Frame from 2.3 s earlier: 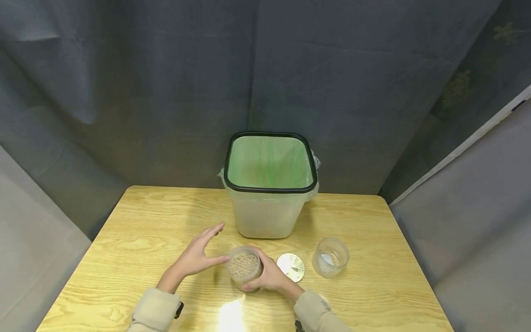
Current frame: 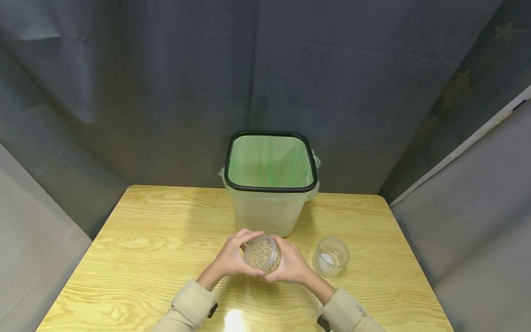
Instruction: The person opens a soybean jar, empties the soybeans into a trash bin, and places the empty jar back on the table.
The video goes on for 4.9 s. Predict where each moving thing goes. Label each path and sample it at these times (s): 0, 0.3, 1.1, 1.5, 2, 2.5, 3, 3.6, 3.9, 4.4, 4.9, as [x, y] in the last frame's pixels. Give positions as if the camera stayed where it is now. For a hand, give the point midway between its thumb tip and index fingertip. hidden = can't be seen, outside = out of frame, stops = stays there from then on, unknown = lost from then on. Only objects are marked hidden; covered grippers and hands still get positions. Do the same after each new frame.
clear round plastic lid: [261, 253] [262, 252] [260, 247] [262, 242] [261, 244] [263, 246] stops
left hand: [271, 251] [272, 250] [274, 243] [275, 237] [272, 240] [268, 242] [269, 243] [268, 241] [266, 244] stops

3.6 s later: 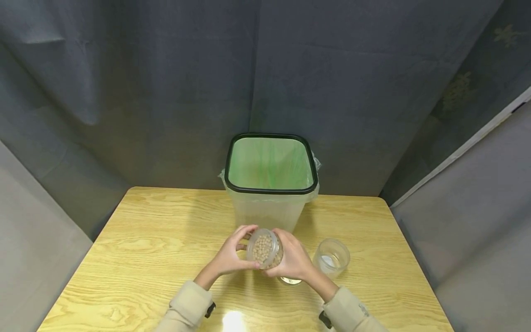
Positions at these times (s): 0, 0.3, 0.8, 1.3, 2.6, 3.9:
clear round plastic lid: [263, 248] [263, 249] [263, 251] [264, 251] [264, 250] [243, 243]
left hand: [268, 243] [265, 246] [267, 245] [267, 248] [273, 247] [255, 239]

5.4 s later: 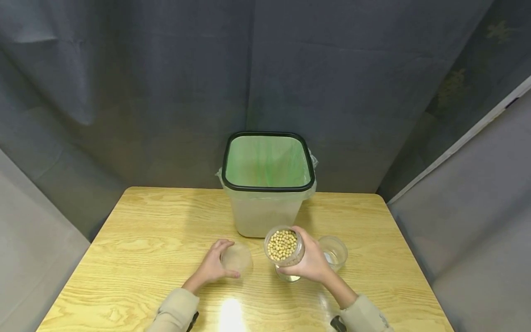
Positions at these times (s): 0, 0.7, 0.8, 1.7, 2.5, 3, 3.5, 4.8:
clear plastic jar of soybeans: [284, 247] [285, 247] [285, 247] [288, 246] [289, 247] [290, 246] [291, 246] [295, 240]
left hand: [246, 256] [248, 262] [248, 263] [244, 240] [244, 224] [238, 207] [231, 184] [241, 170]
right hand: [290, 246] [291, 245] [292, 245] [294, 245] [295, 245] [297, 245] [297, 245] [303, 239]

